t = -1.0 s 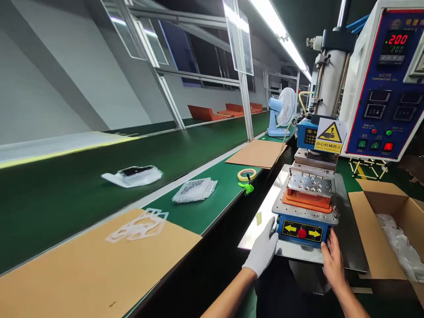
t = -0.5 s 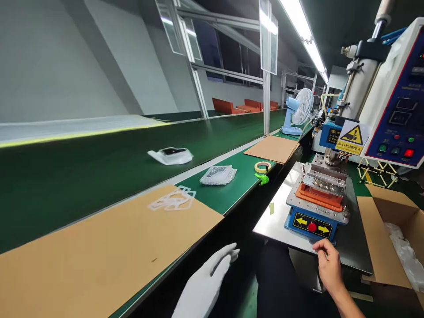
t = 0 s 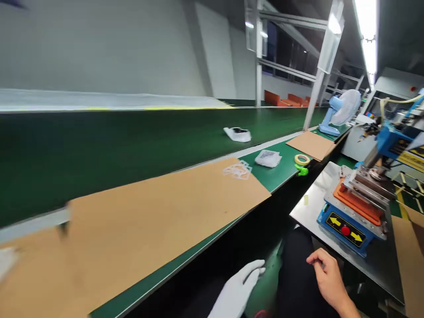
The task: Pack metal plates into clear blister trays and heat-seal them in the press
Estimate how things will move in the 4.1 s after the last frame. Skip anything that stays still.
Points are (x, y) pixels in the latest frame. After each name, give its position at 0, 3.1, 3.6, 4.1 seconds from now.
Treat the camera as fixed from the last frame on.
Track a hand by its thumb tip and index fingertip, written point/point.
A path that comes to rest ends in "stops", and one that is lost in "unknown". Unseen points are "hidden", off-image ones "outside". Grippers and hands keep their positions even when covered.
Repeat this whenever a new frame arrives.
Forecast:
white foam wrapping bag: hidden outside (53, 265) (172, 229)

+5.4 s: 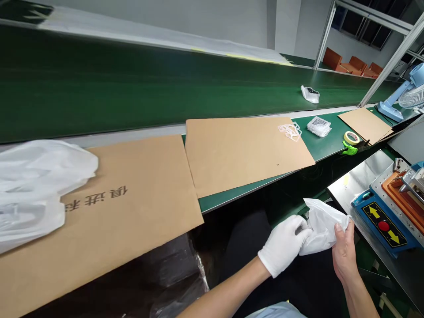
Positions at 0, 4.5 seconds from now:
white foam wrapping bag: (323, 226) (299, 229)
right hand: (338, 224)/(341, 210) (321, 241)/(322, 242)

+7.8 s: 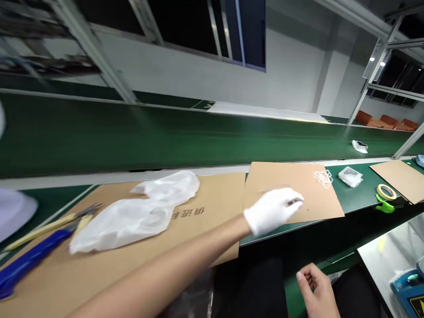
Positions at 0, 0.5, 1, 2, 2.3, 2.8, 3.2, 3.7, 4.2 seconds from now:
clear plastic tray: (281, 197) (281, 197) (281, 197) (291, 205) (281, 204) stops
thin white gasket frame: hidden hidden (334, 179) (338, 274) (325, 269) (288, 235) (282, 199) stops
left hand: (300, 203)/(303, 207) (329, 186)/(327, 189) (333, 177)/(331, 178) (292, 211)/(291, 208) (317, 259)/(319, 246) (279, 225)/(277, 232) (276, 193)/(278, 195) (276, 189)/(278, 189) (275, 190)/(278, 189)

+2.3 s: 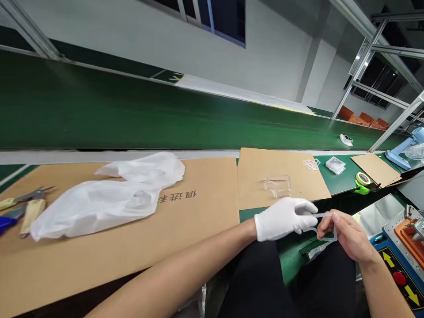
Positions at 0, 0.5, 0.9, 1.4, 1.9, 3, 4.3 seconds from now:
thin white gasket frame: (323, 225) (286, 205) (276, 174) (277, 171) (278, 172) (277, 174) (274, 177)
left hand: (317, 219)/(316, 213) (281, 200)/(278, 207) (272, 175)/(274, 178) (271, 173)/(272, 173) (271, 173)/(272, 173) (270, 172)/(271, 173) (268, 176)/(268, 177)
right hand: (332, 213)/(321, 232) (293, 201)/(290, 203) (286, 178)/(288, 180) (283, 175)/(286, 176) (284, 182)/(288, 175) (282, 175)/(283, 176) (270, 174)/(273, 179)

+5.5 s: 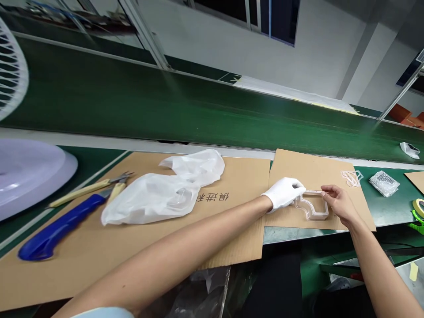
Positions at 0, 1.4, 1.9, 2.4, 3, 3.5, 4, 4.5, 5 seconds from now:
bubble wrap pouch: hidden (397, 191) (386, 189) outside outside outside outside outside outside
left hand: (305, 192)/(304, 195) (394, 196)/(384, 190) (391, 188)/(380, 184) outside outside outside outside outside outside
right hand: (319, 191)/(320, 189) (349, 305)/(340, 293) unknown

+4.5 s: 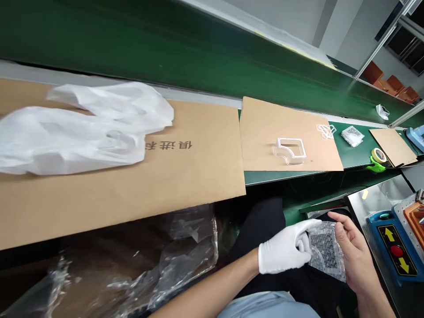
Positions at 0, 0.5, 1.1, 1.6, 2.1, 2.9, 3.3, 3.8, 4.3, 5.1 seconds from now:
bubble wrap pouch: (326, 250) (335, 256) (321, 277) (299, 256) hidden hidden hidden hidden hidden hidden
notched metal plate: (325, 249) (312, 265) (308, 239) (307, 217) (301, 221) (307, 241) (318, 248) (315, 233) (298, 219) (294, 169)
left hand: (309, 260)/(323, 224) (317, 268)/(324, 251) (308, 243)/(307, 220) (290, 263)/(283, 258) (174, 217)/(180, 224) (285, 259)/(293, 248) (297, 263)/(307, 256) (307, 234)/(312, 216) (287, 219)/(288, 207) (289, 166)/(291, 165)
right hand: (338, 223)/(328, 215) (342, 223)/(332, 219) (314, 238)/(306, 231) (314, 217)/(313, 219) (310, 221)/(305, 221) (329, 237)/(318, 205) (334, 240)/(303, 219) (313, 235)/(310, 211) (301, 246)/(307, 199) (299, 188)/(310, 153)

